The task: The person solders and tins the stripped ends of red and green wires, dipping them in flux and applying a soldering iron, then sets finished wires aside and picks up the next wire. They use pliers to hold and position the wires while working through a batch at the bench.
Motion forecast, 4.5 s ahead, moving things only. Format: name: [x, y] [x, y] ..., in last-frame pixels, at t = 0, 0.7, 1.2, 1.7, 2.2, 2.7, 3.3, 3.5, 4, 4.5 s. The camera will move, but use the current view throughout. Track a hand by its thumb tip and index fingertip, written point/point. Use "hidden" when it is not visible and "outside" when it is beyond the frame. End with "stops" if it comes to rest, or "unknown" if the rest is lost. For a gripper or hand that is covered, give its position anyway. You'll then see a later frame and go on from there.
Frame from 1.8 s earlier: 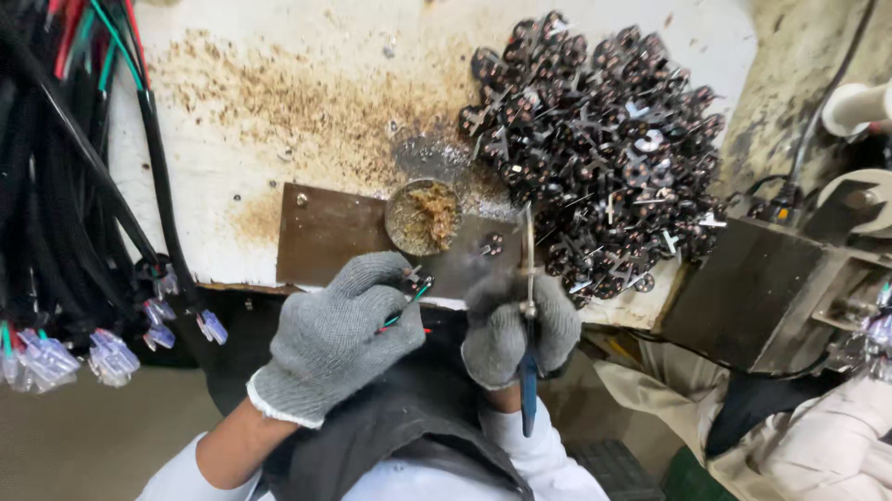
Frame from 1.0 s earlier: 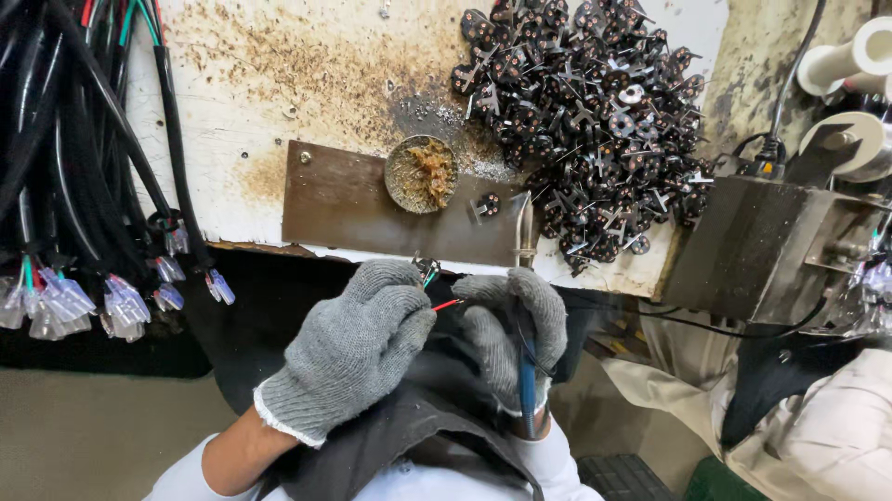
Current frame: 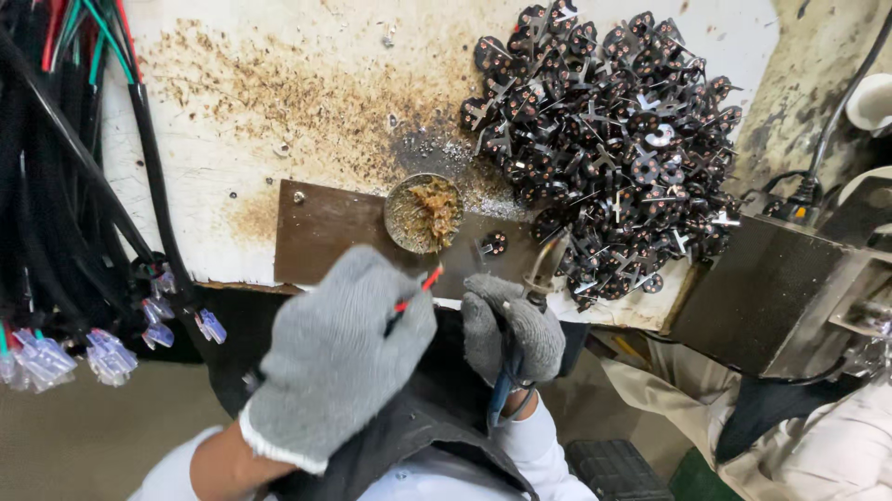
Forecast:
blue-handled soldering iron: [521, 327] [465, 317] [461, 315] [462, 326] [519, 351] [493, 369] [476, 367] [531, 358] [514, 374] [540, 330]
left hand: [422, 292]/[406, 290] [415, 306]/[405, 292] [413, 289]/[394, 289] [412, 304]/[396, 290] [415, 310]/[394, 301] [420, 316]/[397, 304] [424, 315]/[393, 306] [414, 309]/[393, 298] [419, 308]/[393, 304] [418, 309]/[395, 306]
right hand: [473, 301]/[494, 303] [440, 290]/[451, 293] [424, 295]/[441, 305] [424, 297]/[445, 301] [475, 334]/[487, 312] [459, 367]/[471, 334] [459, 366]/[465, 339] [489, 357]/[494, 327] [465, 336]/[474, 328] [491, 334]/[489, 317]

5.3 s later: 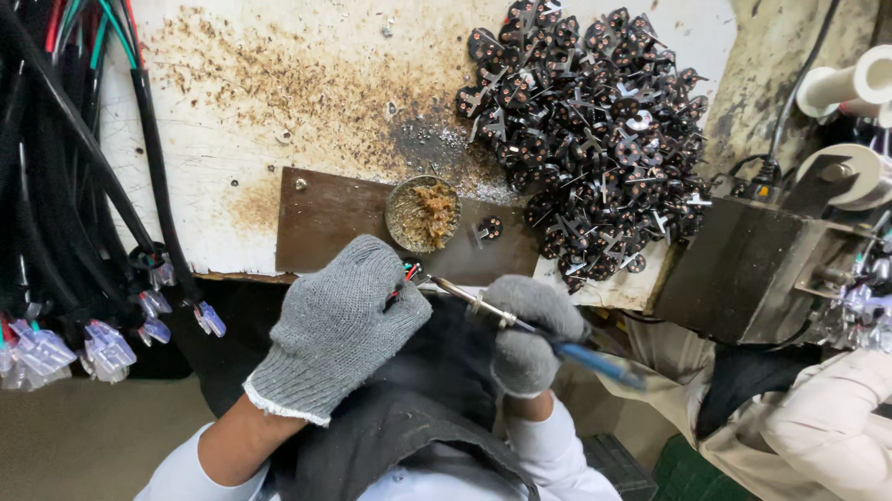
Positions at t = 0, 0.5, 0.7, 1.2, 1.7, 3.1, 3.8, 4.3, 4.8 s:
blue-handled soldering iron: [530, 328] [477, 301] [563, 263] [529, 329] [501, 273] [483, 287] [584, 296] [536, 290] [634, 320]
black cable with red and green wires: [396, 291] [396, 286] [396, 287] [400, 287] [354, 292] hidden hidden hidden hidden
black cable with red and green wires: [155, 160] [155, 160] [155, 160] [155, 160] [155, 160] hidden [132, 124] [337, 251] [418, 344]
small black contact disc: [489, 228] [452, 246] [441, 252] stops
small black contact disc: hidden hidden hidden [488, 261] hidden [469, 244] stops
left hand: [417, 293]/[394, 288] [422, 287]/[396, 281] [420, 286]/[394, 284] [421, 291]/[397, 285] [378, 282]/[356, 284] outside [160, 159]/[113, 119] [310, 298]/[329, 240] [428, 340]/[425, 335]
right hand: [485, 330]/[478, 306] [467, 262]/[472, 240] [525, 223]/[546, 199] [498, 283]/[520, 276] [475, 253]/[481, 241] [477, 263]/[476, 239] [538, 299]/[532, 280] [515, 287]/[523, 274] [539, 319]/[595, 293]

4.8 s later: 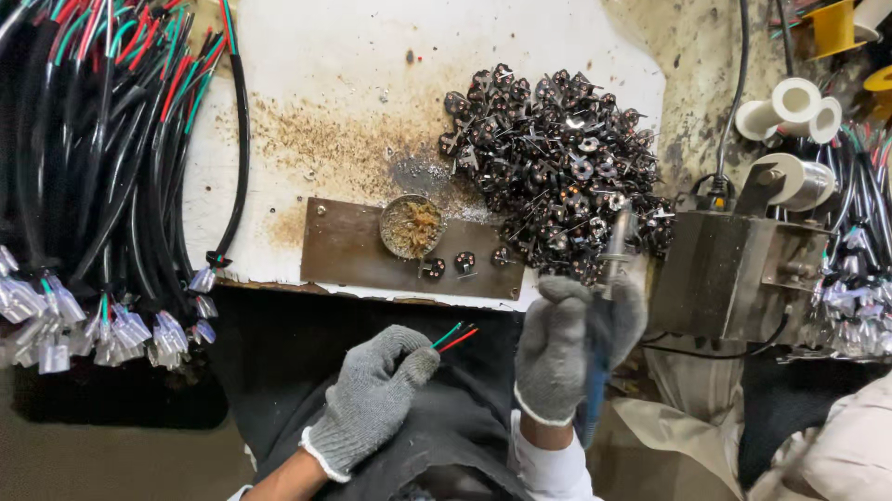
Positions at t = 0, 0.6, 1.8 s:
blue-handled soldering iron: [605, 313] [493, 329] [504, 338]
right hand: [523, 319]/[570, 293] [449, 341]/[477, 296] [450, 344]/[489, 296]

